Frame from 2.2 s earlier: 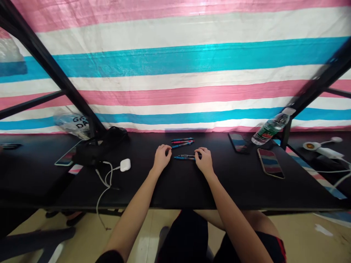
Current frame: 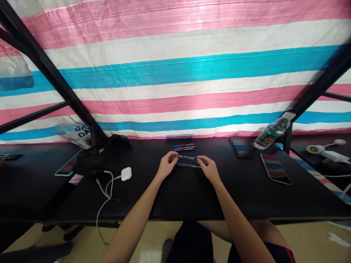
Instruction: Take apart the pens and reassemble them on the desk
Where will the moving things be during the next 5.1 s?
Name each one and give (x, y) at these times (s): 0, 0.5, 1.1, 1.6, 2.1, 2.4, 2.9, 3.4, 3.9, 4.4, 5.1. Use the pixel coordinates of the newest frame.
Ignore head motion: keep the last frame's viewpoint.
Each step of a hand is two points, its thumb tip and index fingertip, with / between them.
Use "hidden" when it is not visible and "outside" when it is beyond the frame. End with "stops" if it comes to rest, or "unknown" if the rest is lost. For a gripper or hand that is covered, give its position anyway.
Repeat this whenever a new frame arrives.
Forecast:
black and clear pen: (188, 157) (188, 158) (189, 157) (189, 158) (189, 158) (190, 157) (199, 157) (201, 152) (205, 151) (202, 152) (205, 158)
left hand: (178, 158)/(179, 155) (177, 155)/(177, 163) (178, 157)/(178, 156) (178, 157)/(179, 160) (179, 157)/(179, 161) (178, 157)/(178, 157) (174, 152)/(174, 152) (173, 153)/(170, 153) (173, 153)/(173, 151) (174, 154)/(174, 152) (174, 154)/(176, 154)
right hand: (198, 159)/(196, 159) (198, 159)/(196, 159) (199, 158)/(198, 157) (200, 158)/(198, 157) (200, 157)/(198, 157) (201, 157)/(199, 157) (206, 156)/(205, 156) (207, 156)/(208, 156) (210, 155)/(207, 153) (207, 156)/(205, 153) (205, 161)/(203, 159)

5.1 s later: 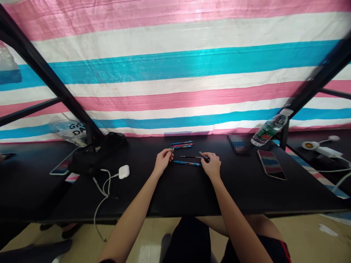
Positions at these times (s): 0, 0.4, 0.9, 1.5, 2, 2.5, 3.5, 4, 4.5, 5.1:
black and clear pen: (203, 155) (202, 154) hidden hidden hidden hidden (202, 154) (202, 147) (194, 148) (188, 150)
thin pen refill: (190, 157) (189, 156) (187, 143) (186, 149) (187, 149) (187, 149) (177, 141) (181, 144) (184, 147) hidden
right hand: (203, 158)/(201, 156) (199, 158)/(198, 158) (195, 148)/(195, 149) (193, 151)/(192, 154) (194, 151)/(193, 154) (197, 150)/(196, 149) (203, 156)/(204, 156) (204, 147)/(201, 146) (201, 148)/(199, 148) (199, 148)/(196, 148)

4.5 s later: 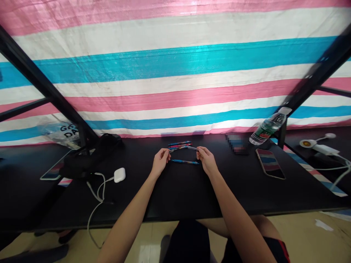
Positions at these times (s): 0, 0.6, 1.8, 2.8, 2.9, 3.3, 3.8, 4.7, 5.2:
black and clear pen: (192, 148) (186, 150) (184, 151) stops

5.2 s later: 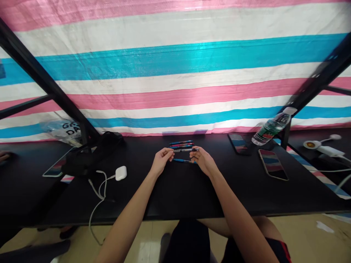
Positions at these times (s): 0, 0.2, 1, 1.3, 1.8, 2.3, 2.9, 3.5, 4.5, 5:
blue and clear pen: (185, 161) (185, 161) (185, 161) (185, 161) (183, 160) (183, 154) (182, 154) (184, 153) (183, 154) (184, 151)
left hand: (173, 151)/(174, 151) (174, 152)/(173, 152) (171, 156)/(173, 155) (171, 155)/(172, 151) (177, 160)/(178, 158) (175, 153)/(175, 157) (172, 151)/(169, 161) (175, 152)/(175, 157) (173, 150)/(173, 161) (176, 153)/(175, 153)
right hand: (199, 148)/(193, 148) (200, 148)/(193, 148) (196, 155)/(192, 152) (194, 154)/(193, 146) (192, 157)/(190, 157) (192, 153)/(190, 154) (192, 153)/(189, 153) (194, 151)/(191, 151) (194, 151)/(192, 151) (195, 150)/(194, 150)

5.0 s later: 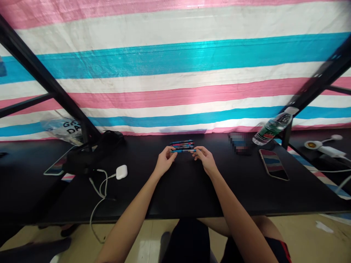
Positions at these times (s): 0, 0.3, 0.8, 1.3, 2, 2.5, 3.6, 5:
blue and clear pen: (185, 150) (186, 151) (197, 149) (196, 150) (196, 150) (202, 146) (196, 148) (196, 151)
left hand: (177, 153)/(175, 152) (174, 150)/(173, 158) (173, 150)/(172, 149) (172, 149)/(172, 149) (168, 150)/(167, 149) (170, 150)/(170, 146) (172, 149)/(172, 148) (169, 147)/(171, 149)
right hand: (196, 149)/(194, 149) (197, 149)/(196, 149) (203, 148)/(203, 148) (202, 149)/(202, 149) (201, 149)/(202, 149) (203, 149)/(201, 145) (197, 149)/(195, 147) (193, 155)/(190, 153)

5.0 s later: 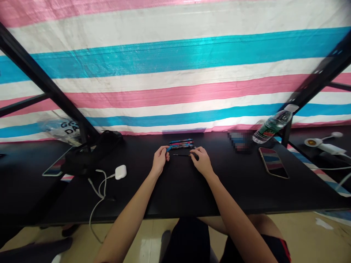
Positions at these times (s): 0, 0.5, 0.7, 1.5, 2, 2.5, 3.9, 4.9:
blue and clear pen: (196, 150) (196, 150) (196, 150) (195, 153) (196, 152) (194, 151) (191, 151) (183, 151)
blue pen grip section: (169, 148) (171, 148) (170, 148) (173, 149) (175, 151) (175, 152) (174, 151) hidden
left hand: (168, 147)/(170, 148) (172, 150)/(171, 148) (171, 148)/(171, 148) (173, 152)/(173, 149) (174, 154)/(176, 150) (177, 154)/(177, 152) (174, 152)/(174, 150) (172, 148)/(174, 155)
right hand: (192, 154)/(189, 152) (191, 156)/(189, 158) (192, 153)/(191, 155) (193, 151)/(193, 153) (196, 148)/(196, 148) (192, 150)/(189, 147) (193, 150)/(193, 148) (193, 150)/(192, 149)

